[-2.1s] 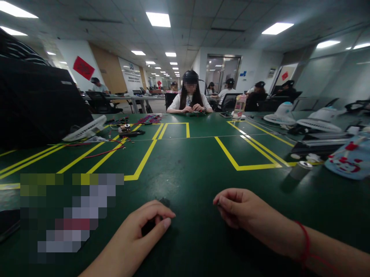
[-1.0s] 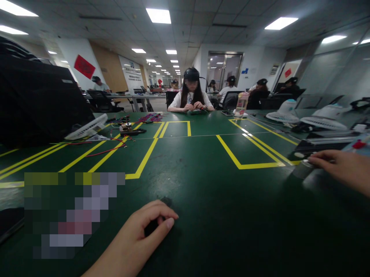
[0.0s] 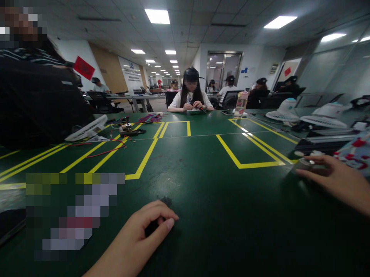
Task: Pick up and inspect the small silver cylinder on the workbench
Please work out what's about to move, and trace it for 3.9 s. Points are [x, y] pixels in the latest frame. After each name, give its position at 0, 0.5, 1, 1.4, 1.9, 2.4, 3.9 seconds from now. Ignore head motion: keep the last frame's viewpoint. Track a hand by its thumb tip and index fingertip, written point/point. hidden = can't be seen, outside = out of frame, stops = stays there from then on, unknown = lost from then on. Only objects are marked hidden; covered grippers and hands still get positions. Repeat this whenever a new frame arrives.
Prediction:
small silver cylinder: [303, 165] [212, 207] [202, 210] [204, 219] [208, 218] [208, 209] [205, 205]
left hand: [173, 218]/[179, 225] [173, 219]/[180, 223] [197, 228]/[196, 186] [192, 228]/[200, 195] [203, 242]/[201, 200] [193, 224]/[205, 201] [203, 193]/[207, 197]
right hand: [300, 168]/[307, 160] [219, 220]/[212, 200] [209, 228]/[203, 196] [208, 237]/[202, 204] [217, 230]/[213, 196] [215, 194]/[199, 204] [206, 219]/[201, 191]

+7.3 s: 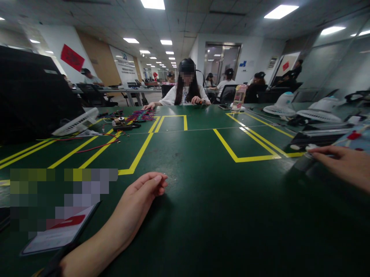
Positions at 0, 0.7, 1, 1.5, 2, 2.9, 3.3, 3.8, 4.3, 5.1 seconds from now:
small silver cylinder: [304, 162] [205, 188] [201, 191] [203, 190] [207, 193] [208, 193] [208, 193] [257, 177] [278, 176] [307, 174]
left hand: [163, 176]/[167, 178] [165, 177]/[169, 180] [186, 185]/[190, 181] [198, 180]/[203, 182] [197, 199]/[201, 194] [168, 175]/[159, 200] [166, 174]/[155, 203] [166, 175]/[156, 203] [162, 174]/[156, 199] [154, 164]/[143, 191]
right hand: [314, 153]/[313, 152] [210, 198]/[205, 176] [203, 208]/[200, 177] [204, 204]/[198, 182] [210, 204]/[202, 180] [213, 204]/[215, 180] [211, 209]/[208, 175] [256, 185]/[255, 163] [268, 182]/[274, 159] [314, 163]/[318, 166]

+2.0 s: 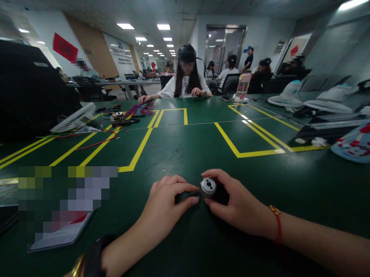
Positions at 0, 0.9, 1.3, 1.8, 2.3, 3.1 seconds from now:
small silver cylinder: [208, 189] [208, 188] [209, 188] [260, 172] [282, 171] [312, 168]
left hand: [197, 195]/[202, 190] [168, 171]/[159, 197] [166, 170]/[155, 199] [166, 171]/[156, 200] [162, 170]/[156, 196] [152, 160]/[142, 188]
right hand: [210, 199]/[203, 176] [214, 199]/[216, 176] [212, 204]/[209, 171] [259, 181]/[259, 158] [271, 177]/[278, 154] [321, 157]/[325, 160]

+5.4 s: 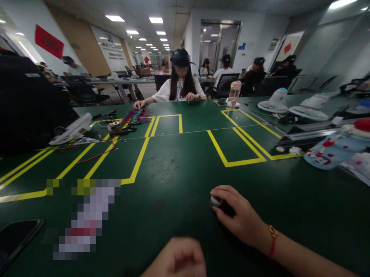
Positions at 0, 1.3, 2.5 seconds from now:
small silver cylinder: [216, 202] [196, 195] [284, 177]
left hand: [198, 230]/[200, 215] [187, 198]/[189, 195] [160, 182]/[161, 177]
right hand: [218, 208]/[211, 194] [201, 205]/[197, 190] [197, 207]/[194, 196]

